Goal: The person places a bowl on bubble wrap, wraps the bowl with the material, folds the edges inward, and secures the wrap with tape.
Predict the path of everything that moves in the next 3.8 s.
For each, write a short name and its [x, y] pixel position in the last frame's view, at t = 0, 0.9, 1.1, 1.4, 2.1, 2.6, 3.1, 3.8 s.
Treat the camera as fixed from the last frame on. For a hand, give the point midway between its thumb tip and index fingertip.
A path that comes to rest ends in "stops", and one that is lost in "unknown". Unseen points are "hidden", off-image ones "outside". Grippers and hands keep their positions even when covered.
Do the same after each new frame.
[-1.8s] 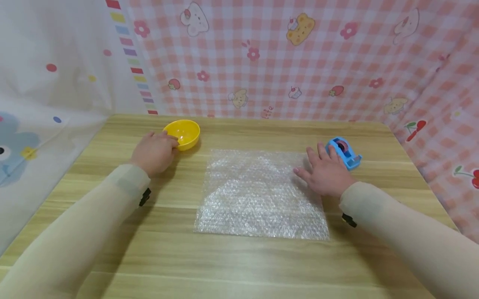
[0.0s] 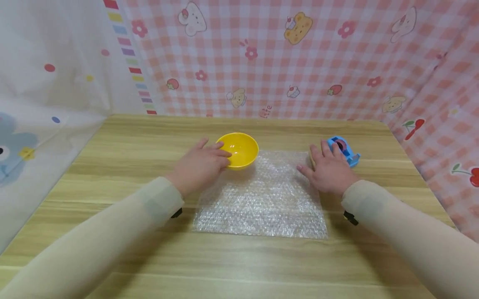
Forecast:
yellow plastic bowl: [238, 150] [267, 183] stops
left hand: [224, 168] [249, 193] [250, 195] [254, 199] [264, 187] [264, 186] unknown

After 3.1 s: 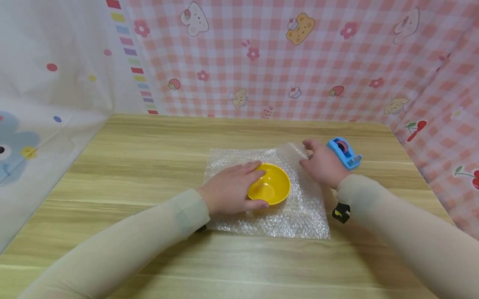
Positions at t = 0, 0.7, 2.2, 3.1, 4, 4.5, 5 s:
right hand: [297, 151] [289, 161] [272, 180] [268, 185] [255, 177] unknown

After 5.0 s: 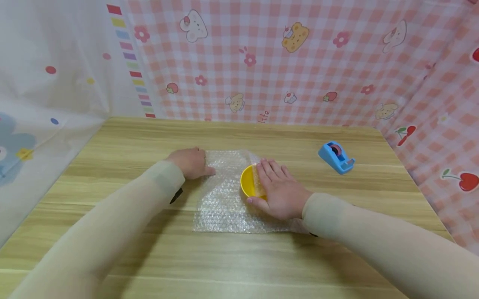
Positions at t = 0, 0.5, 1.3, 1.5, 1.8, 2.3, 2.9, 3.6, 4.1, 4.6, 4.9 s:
left hand: [208, 164] [209, 164] [212, 168] [213, 165] [216, 159] [226, 147] [234, 144] [249, 158] [252, 171] [256, 181] [254, 176]

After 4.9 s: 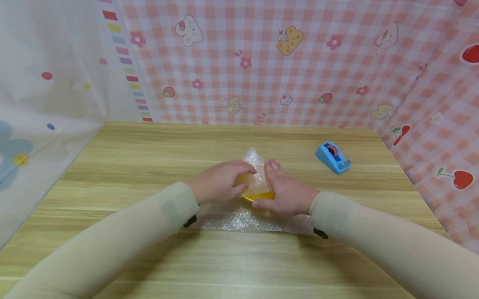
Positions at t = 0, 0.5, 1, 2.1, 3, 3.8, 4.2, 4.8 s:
left hand: [251, 178] [257, 175] [262, 179] [262, 180] unknown

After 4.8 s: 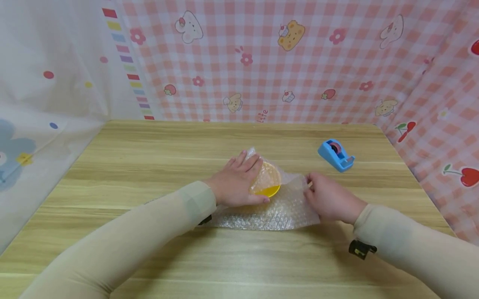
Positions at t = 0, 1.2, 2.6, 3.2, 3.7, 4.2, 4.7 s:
yellow plastic bowl: [262, 179] [262, 179] [262, 179] [258, 179] [254, 179] stops
clear bubble wrap sheet: [260, 192] [257, 191] [255, 189] [254, 189] [250, 189] [245, 188] [243, 187]
right hand: [300, 187] [275, 170] [259, 176] [254, 170] [247, 168] [244, 167] [241, 166]

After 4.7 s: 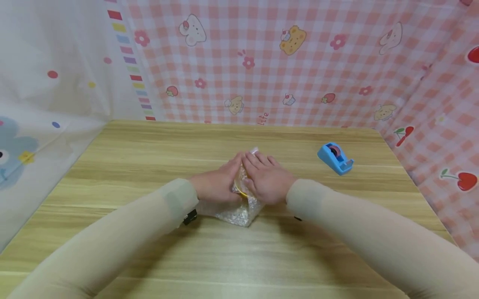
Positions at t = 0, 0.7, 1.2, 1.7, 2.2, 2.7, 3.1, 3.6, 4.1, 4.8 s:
left hand: [241, 174] [229, 178] [219, 177] [209, 188] [200, 189] [202, 185] [204, 182] [209, 178] [220, 171] [237, 164]

